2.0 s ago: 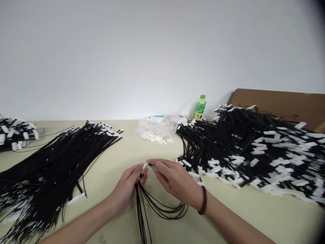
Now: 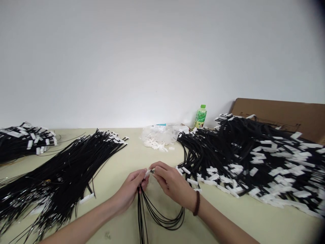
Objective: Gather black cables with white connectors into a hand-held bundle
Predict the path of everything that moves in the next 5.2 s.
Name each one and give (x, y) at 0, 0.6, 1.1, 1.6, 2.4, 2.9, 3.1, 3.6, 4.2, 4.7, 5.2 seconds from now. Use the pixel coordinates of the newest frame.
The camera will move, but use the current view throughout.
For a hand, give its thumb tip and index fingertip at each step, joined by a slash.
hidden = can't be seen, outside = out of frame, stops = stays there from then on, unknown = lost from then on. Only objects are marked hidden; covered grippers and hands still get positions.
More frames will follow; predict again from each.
black cable bundle with white connectors: (145, 197) (146, 196) (139, 186) (142, 180) (146, 179) (147, 179) (147, 180) (147, 180) (149, 183) (150, 185) (151, 185)
left hand: (148, 169)/(146, 181) (147, 168)/(146, 179) (143, 162)/(144, 170) (142, 161)/(142, 170) (142, 161)/(143, 169) (142, 160)/(143, 170) (142, 160)/(143, 170) (142, 160)/(143, 170) (144, 163)/(145, 173) (147, 164)/(147, 174) (147, 165)/(145, 176)
right hand: (156, 175)/(154, 180) (155, 173)/(154, 176) (145, 190)/(139, 190) (154, 167)/(150, 168) (161, 168)/(163, 174) (163, 171)/(163, 177) (163, 172)/(163, 177) (162, 172)/(162, 177) (160, 172)/(159, 176) (155, 171)/(158, 174) (155, 170)/(156, 171)

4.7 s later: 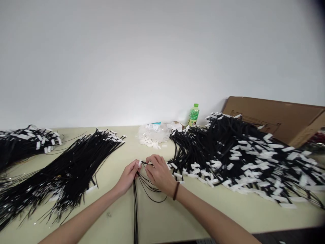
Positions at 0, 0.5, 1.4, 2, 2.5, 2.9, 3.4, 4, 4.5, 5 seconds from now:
black cable bundle with white connectors: (143, 178) (143, 179) (145, 185) (137, 170) (144, 169) (143, 175) (143, 173) (147, 166) (146, 169) (147, 169)
left hand: (140, 162)/(141, 170) (140, 163)/(139, 171) (144, 166)/(142, 175) (136, 155)/(137, 161) (144, 155)/(144, 160) (143, 158)/(143, 164) stops
right hand: (147, 168)/(149, 170) (147, 167)/(148, 168) (148, 169)/(146, 170) (145, 170)/(141, 167) (144, 171)/(145, 170) (143, 175)/(143, 175) (144, 172)/(142, 174) (178, 138)/(174, 139) (155, 164)/(154, 164) (155, 163)/(154, 164)

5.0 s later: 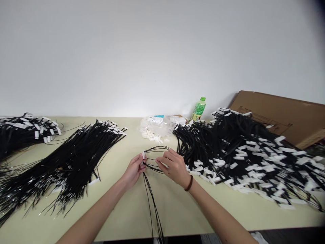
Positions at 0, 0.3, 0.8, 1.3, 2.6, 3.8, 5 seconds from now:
black cable bundle with white connectors: (149, 166) (149, 166) (149, 167) (151, 170) (153, 173) (148, 177) (153, 164)
left hand: (145, 154)/(146, 159) (145, 154)/(146, 159) (146, 155)/(146, 160) (148, 157)/(148, 162) (151, 158)/(151, 164) (146, 158)/(149, 161) (147, 153)/(148, 158)
right hand: (158, 161)/(157, 162) (158, 161)/(157, 162) (159, 162)/(159, 164) (155, 164)/(155, 167) (154, 166)/(157, 170) (148, 176)/(146, 176) (161, 157)/(159, 158)

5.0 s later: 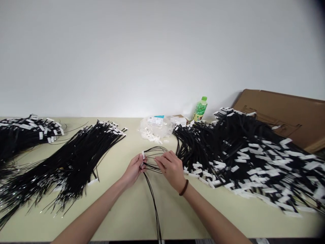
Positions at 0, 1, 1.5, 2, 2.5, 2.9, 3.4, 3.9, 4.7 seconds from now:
black cable bundle with white connectors: (150, 166) (149, 168) (150, 170) (151, 171) stops
left hand: (144, 155)/(146, 160) (145, 156)/(147, 161) (146, 157)/(147, 163) (148, 158)/(149, 163) (149, 160)/(149, 164) stops
right hand: (158, 160)/(156, 160) (155, 163)/(156, 167) (156, 161)/(156, 165) (154, 163)/(156, 167) (153, 165)/(153, 167) (152, 165)/(151, 165) stops

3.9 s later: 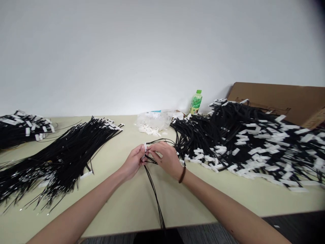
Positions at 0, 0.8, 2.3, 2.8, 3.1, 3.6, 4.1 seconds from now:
left hand: (146, 146)/(149, 152) (147, 146)/(148, 151) (147, 146)/(148, 152) (141, 145)/(143, 146) (143, 144)/(146, 147) (141, 142)/(143, 146) (141, 142)/(141, 146)
right hand: (151, 152)/(149, 153) (152, 152)/(148, 151) (151, 151)/(149, 152) (146, 159)/(143, 160) (146, 158)/(143, 159) (149, 155)/(143, 156) (185, 121)/(182, 121)

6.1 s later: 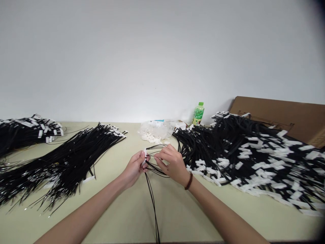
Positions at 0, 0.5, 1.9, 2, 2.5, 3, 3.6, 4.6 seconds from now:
right hand: (157, 158)/(155, 160) (154, 160)/(155, 164) (144, 174)/(143, 177) (144, 174)/(143, 176) (147, 171)/(141, 173) (159, 150)/(157, 152) (164, 144)/(163, 147) (144, 177)/(143, 179)

